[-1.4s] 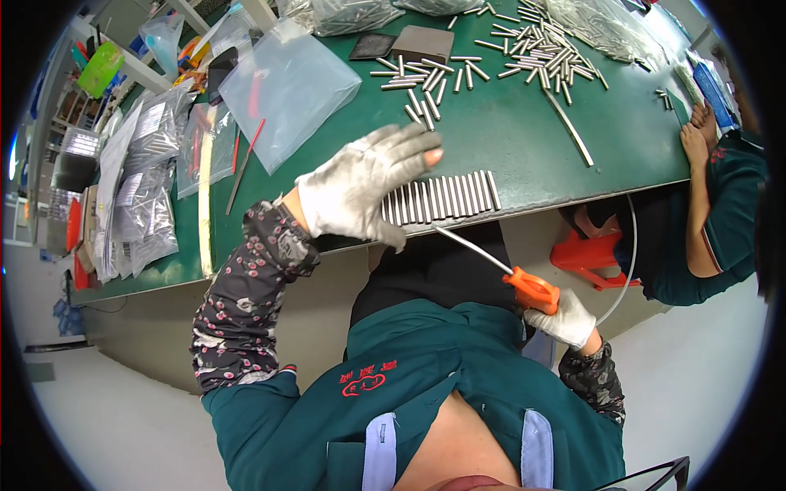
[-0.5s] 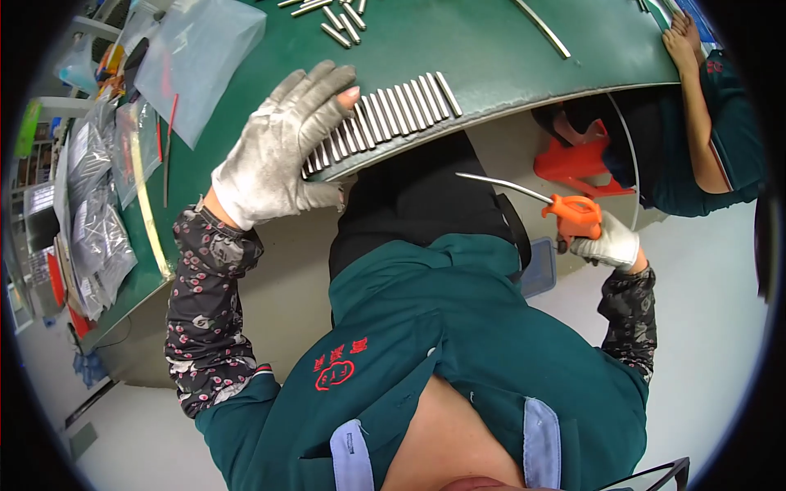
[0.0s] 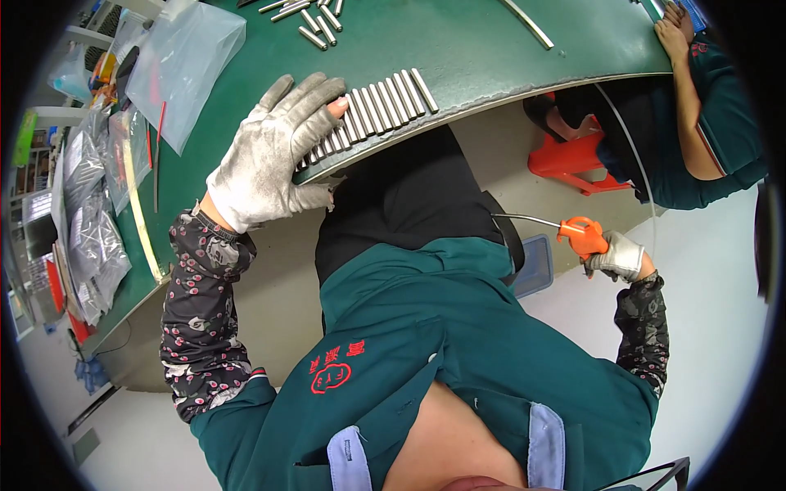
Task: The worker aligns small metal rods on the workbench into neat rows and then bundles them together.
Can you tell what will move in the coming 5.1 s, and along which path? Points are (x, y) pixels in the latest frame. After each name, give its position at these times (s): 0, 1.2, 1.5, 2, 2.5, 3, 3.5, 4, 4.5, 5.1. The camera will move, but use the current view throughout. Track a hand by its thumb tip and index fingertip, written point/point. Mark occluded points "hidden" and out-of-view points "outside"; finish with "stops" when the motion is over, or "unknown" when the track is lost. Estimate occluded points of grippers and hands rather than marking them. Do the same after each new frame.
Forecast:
orange air blow gun: (583, 236) (579, 247) (534, 244) (539, 226) (515, 200) (495, 133) (473, 104) hidden hidden hidden
left hand: (338, 208)/(352, 102) (346, 195)/(351, 90) (351, 190)/(361, 88) (347, 185)/(356, 87) (333, 204)/(346, 108) (328, 201)/(340, 109) (324, 196)/(338, 103) (333, 203)/(343, 109) (345, 213)/(359, 120) (357, 218)/(370, 120)
right hand: (583, 275)/(582, 270) (583, 283)/(572, 264) (549, 271)/(542, 254) (555, 254)/(547, 238) (521, 234)/(520, 226) (493, 153)/(488, 154) (471, 118)/(468, 120) (422, 114)/(417, 105) (403, 66)/(402, 63) (406, 56)/(404, 52)

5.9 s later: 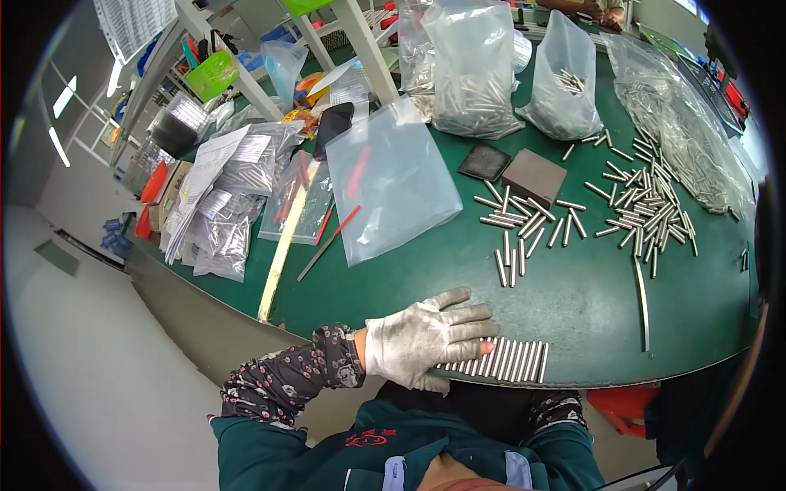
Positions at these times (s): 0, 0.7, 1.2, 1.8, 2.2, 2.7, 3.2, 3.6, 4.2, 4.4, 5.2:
bunch of small metal rods: (494, 360) (494, 360) (494, 360) (484, 342) (480, 342) (488, 354) (478, 356) (465, 372) (470, 378) (464, 381) (473, 302)
left hand: (438, 396)/(499, 346) (453, 383)/(499, 335) (424, 340)/(441, 295) (411, 349)/(423, 326) (416, 335)/(410, 313) (490, 352)/(484, 335) (441, 374)/(446, 358) (443, 349)/(500, 366) (483, 381)/(489, 383) (483, 401)/(485, 386) (484, 325)/(485, 287)
right hand: (546, 306)/(547, 297) (559, 363)/(561, 351) (555, 421)/(556, 407) (555, 363)/(555, 348) (539, 337)/(543, 311) (490, 334)/(494, 314) (484, 342)/(485, 337) (473, 364)/(472, 357) (480, 354)/(461, 346) (481, 369)/(458, 346) (472, 325)/(483, 298)

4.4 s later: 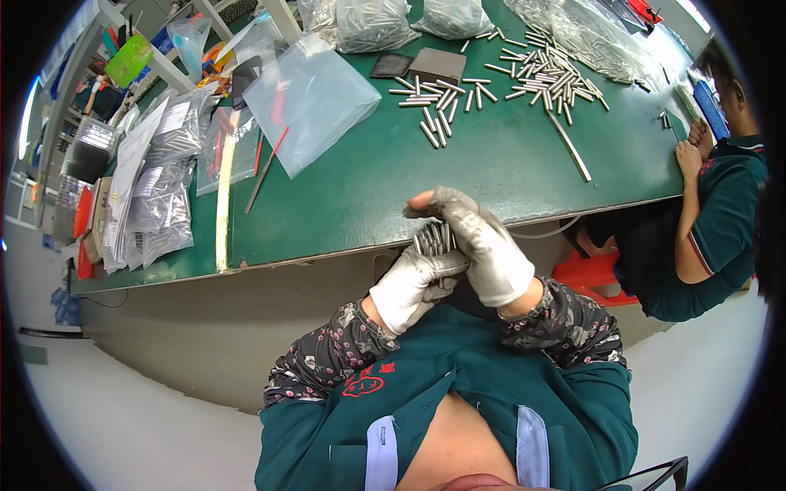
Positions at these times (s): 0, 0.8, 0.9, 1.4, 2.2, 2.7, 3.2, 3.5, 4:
bunch of small metal rods: (435, 243) (415, 181) (418, 182) (414, 183) (412, 180) (414, 182) (417, 184) (410, 174) (419, 177)
gray-brown sanding block: (437, 66) (437, 66) (437, 66) (437, 66) (437, 66) (439, 66) (453, 51) (443, 165) (456, 140)
left hand: (461, 260)/(456, 245) (433, 199)/(422, 164) (436, 197)/(423, 169) (442, 204)/(416, 145) (438, 202)/(404, 123) (426, 202)/(400, 122) (428, 205)/(402, 124) (425, 194)/(396, 113) (429, 193)/(400, 118)
right hand: (447, 208)/(416, 206) (422, 197)/(424, 169) (423, 196)/(428, 171) (419, 201)/(421, 173) (425, 194)/(426, 173) (443, 84)/(454, 52) (454, 68)/(465, 43) (458, 174)/(451, 125) (461, 160)/(456, 123)

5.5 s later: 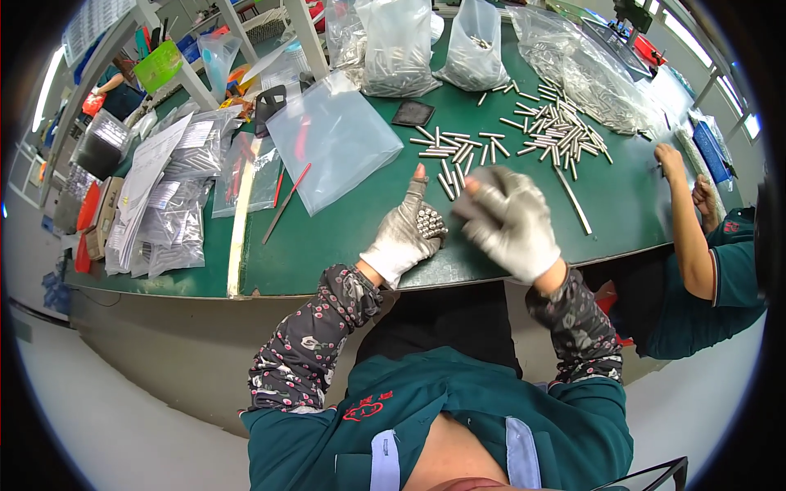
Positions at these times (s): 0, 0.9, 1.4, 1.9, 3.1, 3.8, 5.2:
bunch of small metal rods: (430, 223) (427, 232) (430, 224) (414, 214) (413, 233) (510, 186) hidden
gray-brown sanding block: (479, 203) (442, 208) (496, 188) (513, 206) (513, 206) (505, 214) (514, 218)
left hand: (439, 245)/(417, 166) (439, 236)/(417, 160) (437, 245)/(418, 165) (434, 219)/(410, 170) (426, 253)/(407, 198) (512, 245)/(479, 179) (522, 242)/(495, 194)
right hand: (467, 231)/(467, 191) (448, 214)/(443, 185) (485, 207)/(490, 180) (387, 237)/(414, 192) (412, 232)/(421, 219) (505, 179)/(513, 179) (505, 182)/(517, 187)

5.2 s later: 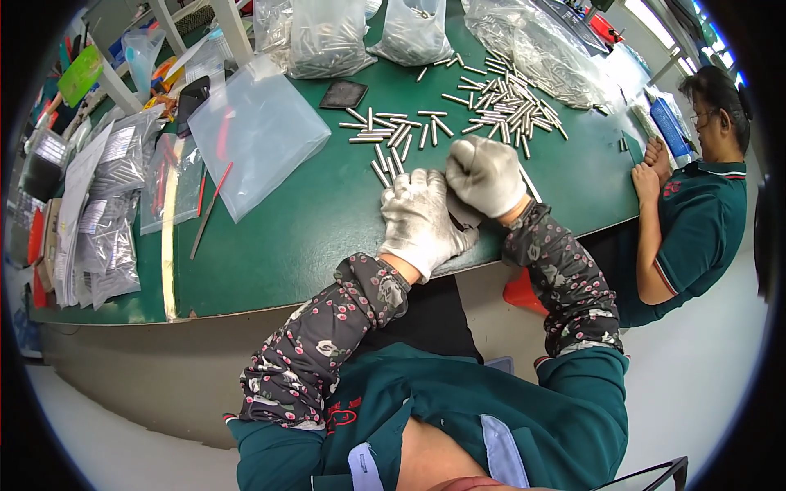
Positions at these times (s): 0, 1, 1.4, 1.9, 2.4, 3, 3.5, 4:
bunch of small metal rods: hidden hidden hidden (480, 180) (526, 188) (524, 190) (522, 187) (520, 185)
left hand: (470, 230)/(439, 181) (467, 234)/(437, 182) (467, 236)/(435, 184) (466, 233)/(436, 183) (457, 234)/(427, 182) stops
right hand: (449, 168)/(463, 173) (458, 169)/(465, 172) (454, 175)/(464, 179) (484, 149)/(484, 152) (533, 164)/(528, 171) (529, 168)/(524, 175) stops

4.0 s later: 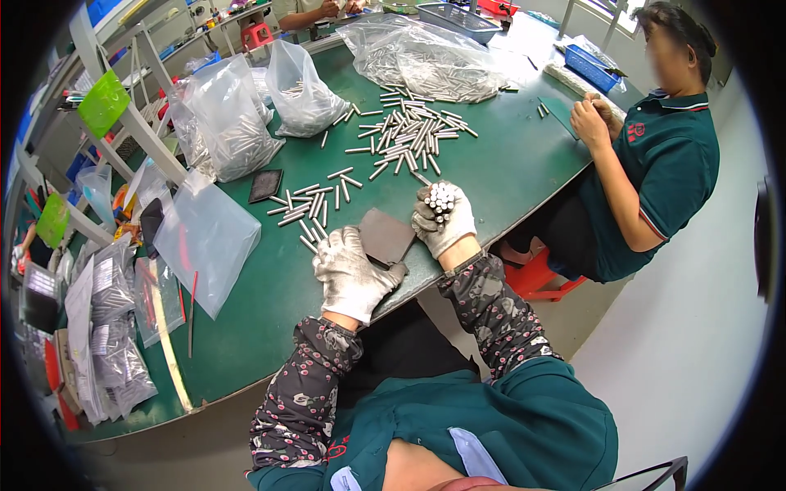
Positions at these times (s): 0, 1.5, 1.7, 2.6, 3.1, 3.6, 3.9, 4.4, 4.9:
bunch of small metal rods: (440, 200) (441, 207) (441, 206) (384, 217) hidden hidden hidden hidden hidden
gray-brown sanding block: (384, 236) (383, 237) (384, 237) (386, 240) (392, 250) hidden hidden hidden (394, 260)
left hand: (396, 269)/(353, 232) (392, 270)/(351, 232) (392, 269)/(350, 230) (398, 265)/(358, 235) (402, 260)/(368, 238) (416, 261)/(372, 233) (413, 261)/(371, 233) (410, 263)/(376, 234) (407, 268)/(367, 231)
right hand: (440, 181)/(435, 190) (443, 182)/(436, 188) (443, 182)/(436, 188) (379, 193)/(380, 194) (373, 227)/(376, 221) (383, 220)/(382, 214) (379, 218)/(383, 217) (379, 221)/(385, 220) (369, 221)/(374, 218)

